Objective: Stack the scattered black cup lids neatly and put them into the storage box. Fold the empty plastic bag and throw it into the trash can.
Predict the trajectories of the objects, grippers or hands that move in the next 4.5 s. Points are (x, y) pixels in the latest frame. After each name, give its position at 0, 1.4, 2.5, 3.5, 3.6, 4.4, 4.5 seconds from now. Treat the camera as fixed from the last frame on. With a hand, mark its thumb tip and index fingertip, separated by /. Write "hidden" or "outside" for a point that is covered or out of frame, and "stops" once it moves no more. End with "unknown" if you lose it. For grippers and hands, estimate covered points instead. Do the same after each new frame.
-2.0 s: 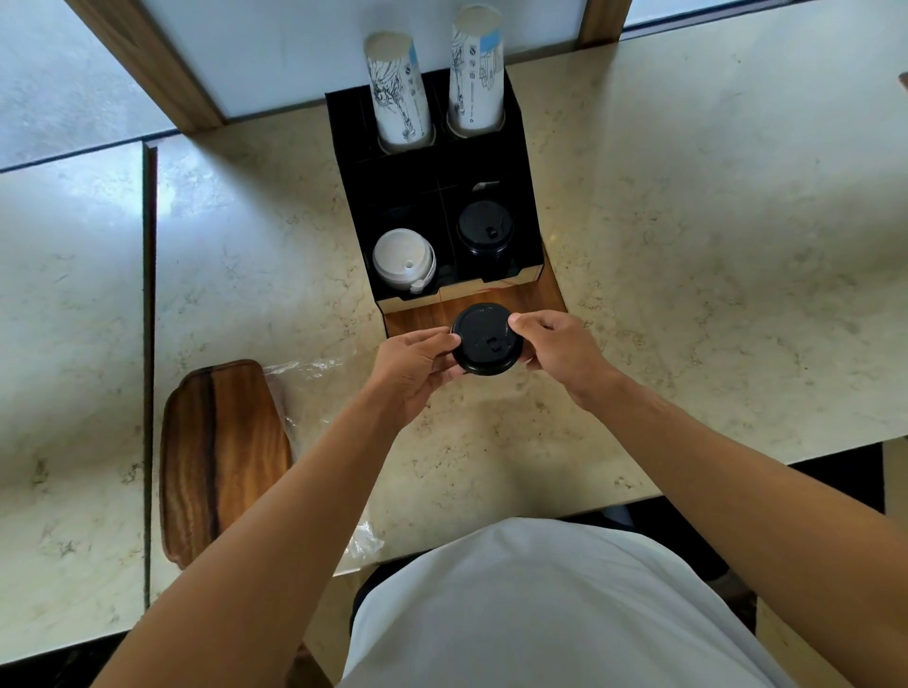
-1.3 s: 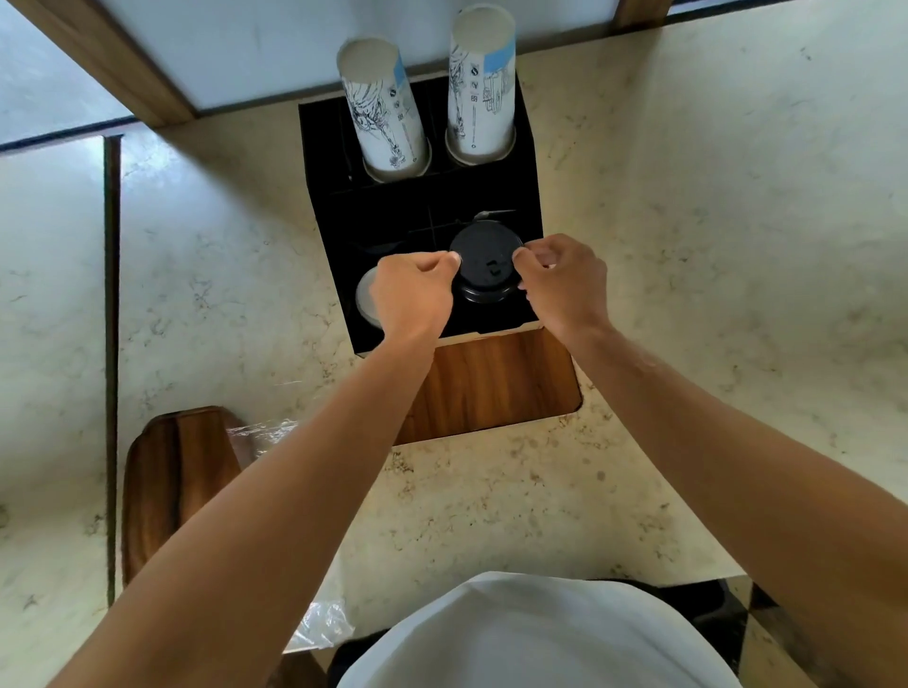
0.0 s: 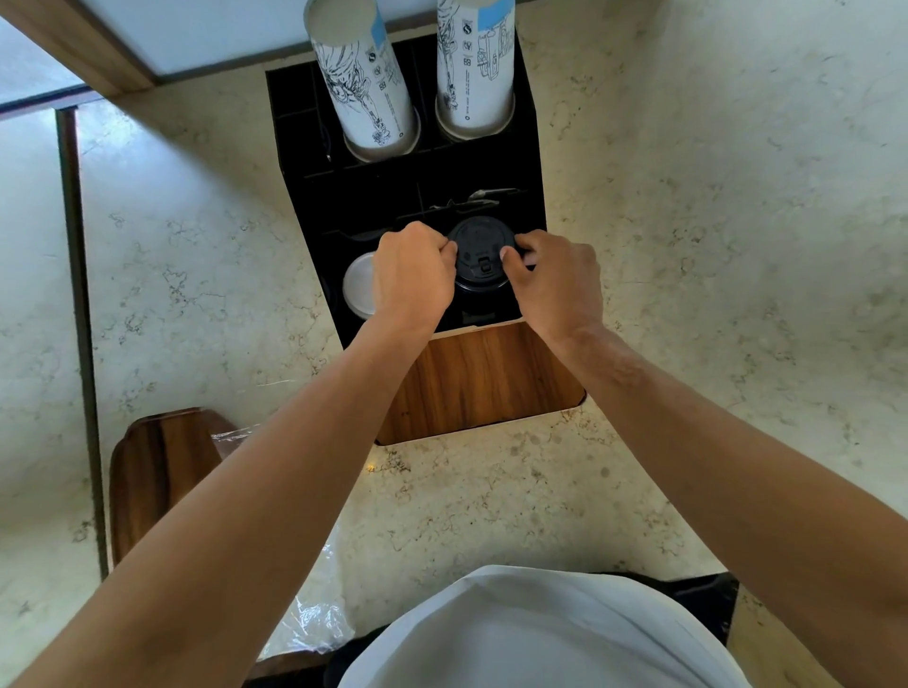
clear plastic bag: (312, 589) (312, 589) (281, 602) (321, 598) (332, 582) (352, 608) (353, 620)
left hand: (446, 240)/(441, 266) (270, 447)/(276, 432) (283, 514)/(293, 507) (328, 567)/(337, 529) (349, 568)/(355, 508) (356, 537)/(368, 505) (355, 535)/(365, 509)
right hand: (506, 242)/(517, 231) (400, 454)/(405, 460) (370, 518)/(353, 527) (414, 533)/(396, 519) (414, 514)/(407, 506) (437, 521)/(412, 491) (443, 523)/(408, 496)

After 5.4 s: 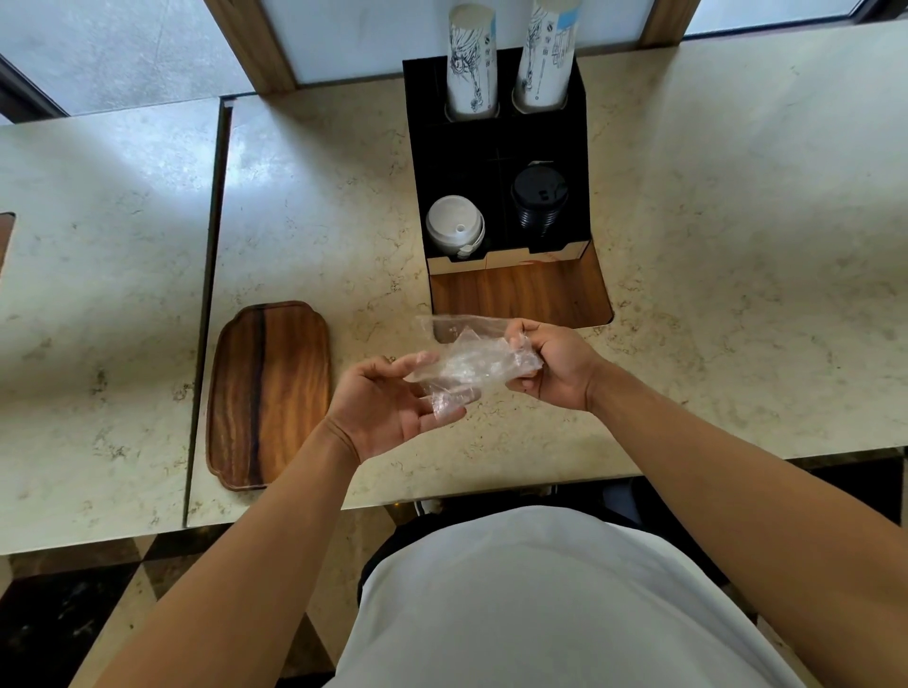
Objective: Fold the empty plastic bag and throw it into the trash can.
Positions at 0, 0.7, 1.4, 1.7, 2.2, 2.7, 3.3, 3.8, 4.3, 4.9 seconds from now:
clear plastic bag: (477, 360) (460, 363) (458, 360) (454, 347) (460, 368) (463, 364) (535, 402) (696, 501) (734, 569) (665, 532)
left hand: (417, 370)/(438, 368) (466, 384)/(462, 369) (442, 369)/(448, 362) (431, 381)/(446, 351) (444, 355)/(450, 363) (459, 380)/(453, 374) (515, 395)/(518, 400) (684, 487)/(679, 485) (717, 537)/(718, 538) (657, 512)/(659, 512)
right hand: (509, 356)/(515, 349) (490, 332)/(468, 356) (469, 369)/(461, 369) (474, 362)/(457, 334) (466, 345)/(462, 363) (472, 365)/(483, 351) (553, 410)/(562, 394) (709, 511)/(715, 498) (733, 585)/(744, 578) (659, 549)/(666, 548)

